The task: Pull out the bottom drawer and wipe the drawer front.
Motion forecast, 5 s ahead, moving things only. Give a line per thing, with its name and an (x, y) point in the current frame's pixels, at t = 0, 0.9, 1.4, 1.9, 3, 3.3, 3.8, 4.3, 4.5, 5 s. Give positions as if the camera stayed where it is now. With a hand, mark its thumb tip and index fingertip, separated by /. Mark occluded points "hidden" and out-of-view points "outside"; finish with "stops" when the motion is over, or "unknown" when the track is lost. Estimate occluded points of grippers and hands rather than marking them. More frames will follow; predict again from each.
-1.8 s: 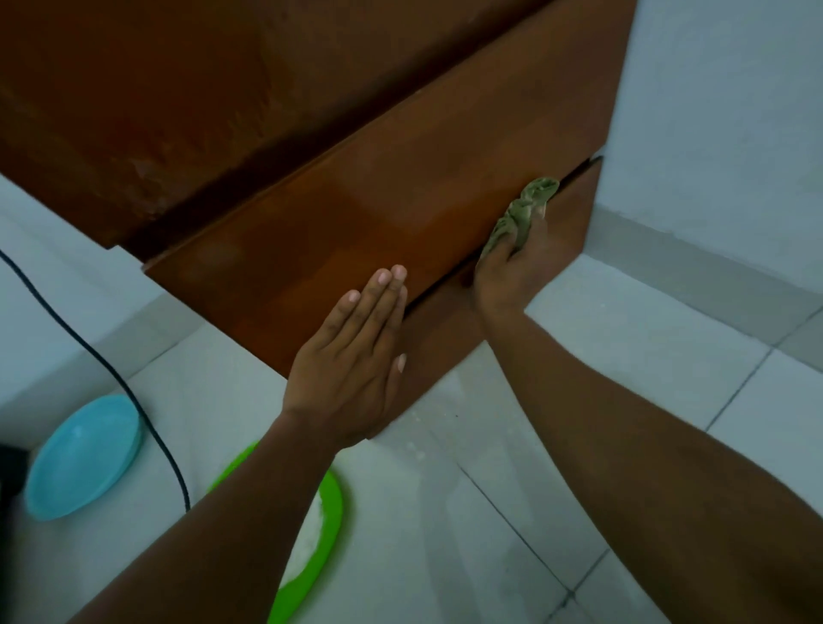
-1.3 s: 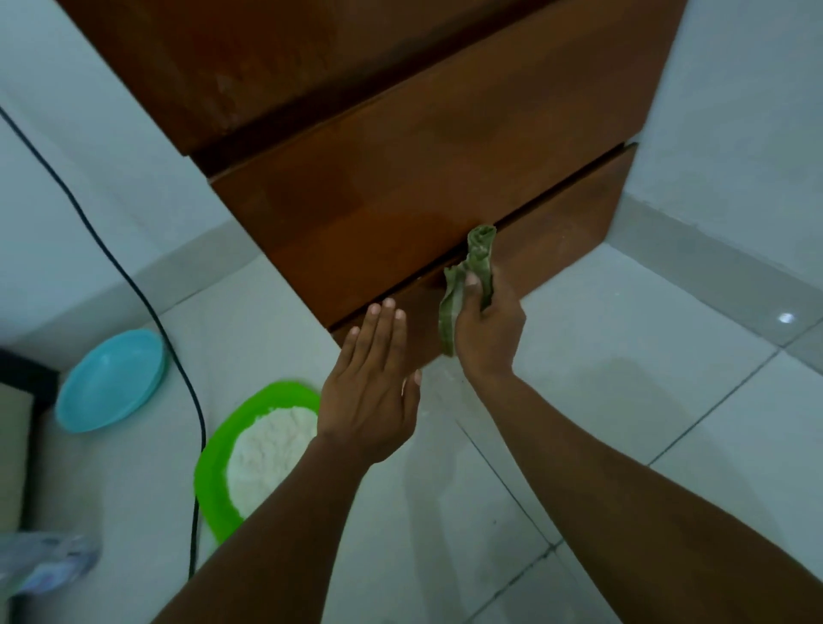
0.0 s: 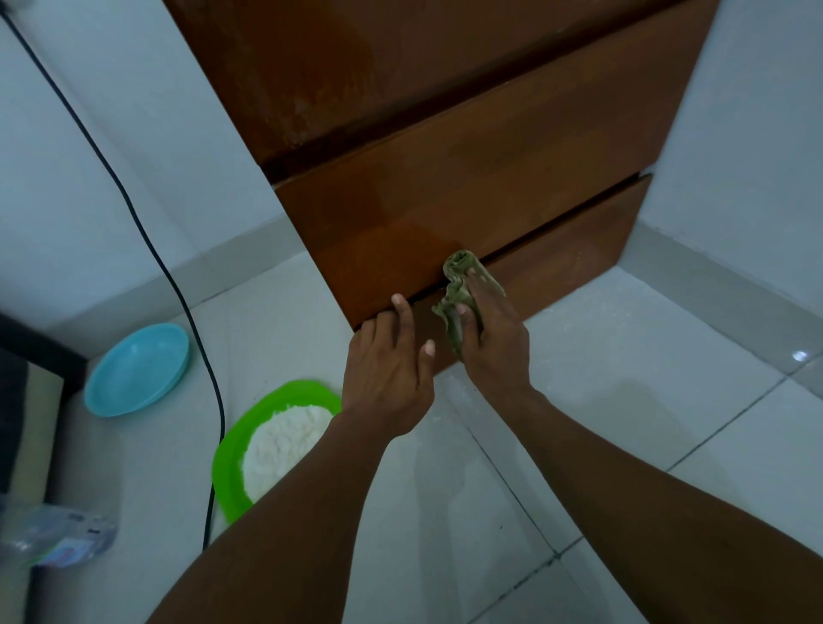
green striped cloth: (460, 289) (475, 301) (449, 326) (455, 326) (617, 221) (636, 209) (582, 271) (540, 285) (520, 296) (474, 313)
brown wooden drawer: (521, 277) (543, 295) (531, 304) (526, 301) (555, 298) (570, 283) (530, 305) (511, 299) (504, 290) (511, 283)
left hand: (427, 339)/(395, 301) (440, 341)/(401, 293) (407, 388)/(384, 336) (416, 379)/(395, 338) (574, 276)/(564, 243) (579, 285)/(576, 235) (506, 318)/(536, 275) (499, 311)/(531, 258) (496, 303)/(523, 248) (484, 300)/(513, 247)
right hand: (464, 304)/(470, 273) (479, 323)/(476, 293) (430, 348)/(421, 319) (426, 338)/(414, 319) (615, 222)/(605, 206) (637, 213)/(634, 190) (586, 275)/(599, 268) (563, 271)/(572, 271) (540, 272)/(553, 268) (469, 319)/(493, 303)

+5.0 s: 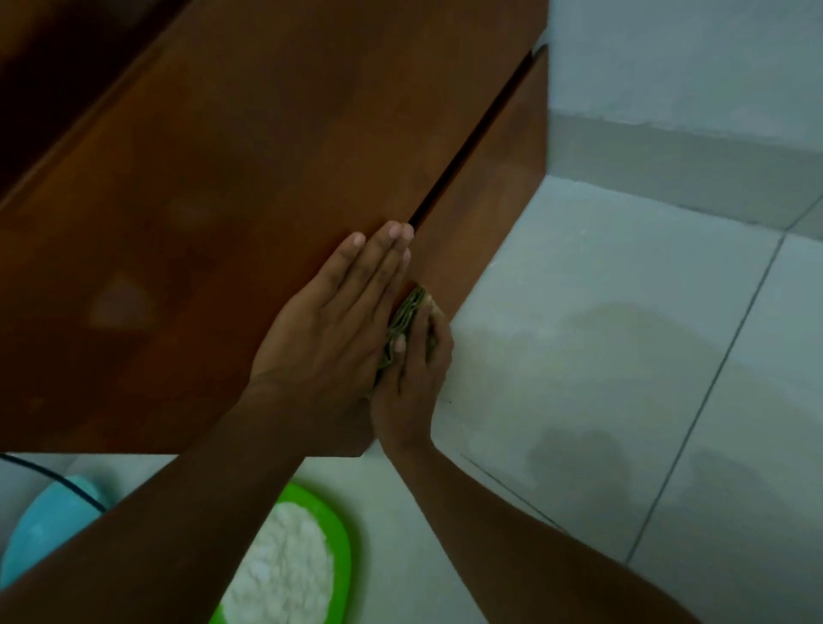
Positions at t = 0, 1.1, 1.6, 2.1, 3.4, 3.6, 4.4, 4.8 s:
green striped cloth: (405, 324) (440, 299) (405, 310) (538, 136) (410, 343) (438, 309) (511, 193) (509, 242)
left hand: (402, 331)/(406, 241) (357, 343)/(373, 268) (311, 407)/(326, 323) (436, 297)/(444, 228) (327, 421)/(338, 342) (335, 403)/(335, 332) (373, 404)/(363, 324) (402, 390)/(380, 294)
right hand: (402, 336)/(423, 299) (483, 281)/(475, 265) (392, 325)/(419, 293) (533, 150)/(546, 137) (397, 362)/(426, 334) (423, 326)/(448, 301) (530, 170)/(538, 175) (474, 128)/(458, 184)

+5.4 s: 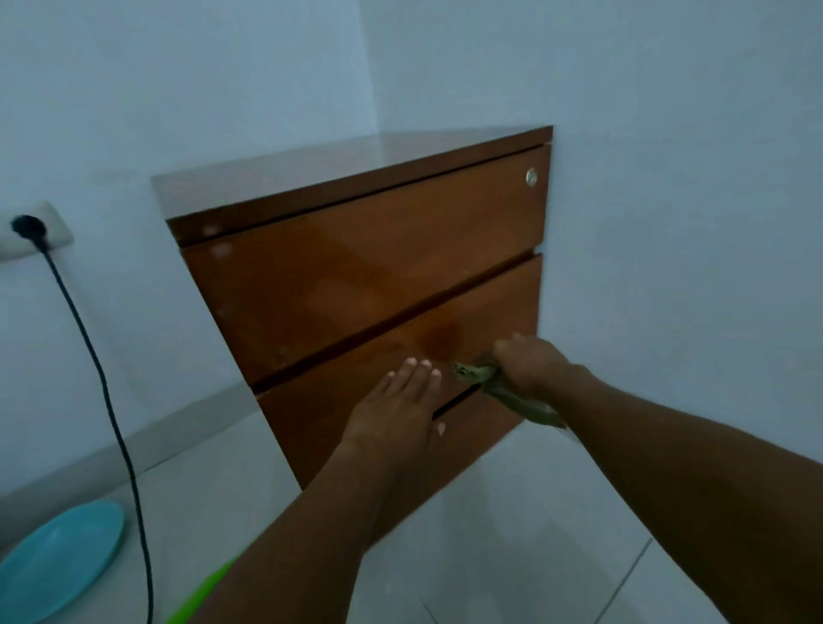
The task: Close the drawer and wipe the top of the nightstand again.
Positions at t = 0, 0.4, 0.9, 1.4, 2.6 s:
green striped cloth: (509, 392) (529, 316) (567, 21) outside (477, 4)
left hand: (443, 415)/(439, 362) (468, 331)/(461, 281) (429, 3)/(409, 55) outside outside/(370, 46)
right hand: (486, 377)/(489, 366) (506, 290)/(499, 286) (533, 0)/outside outside (449, 2)/(451, 15)

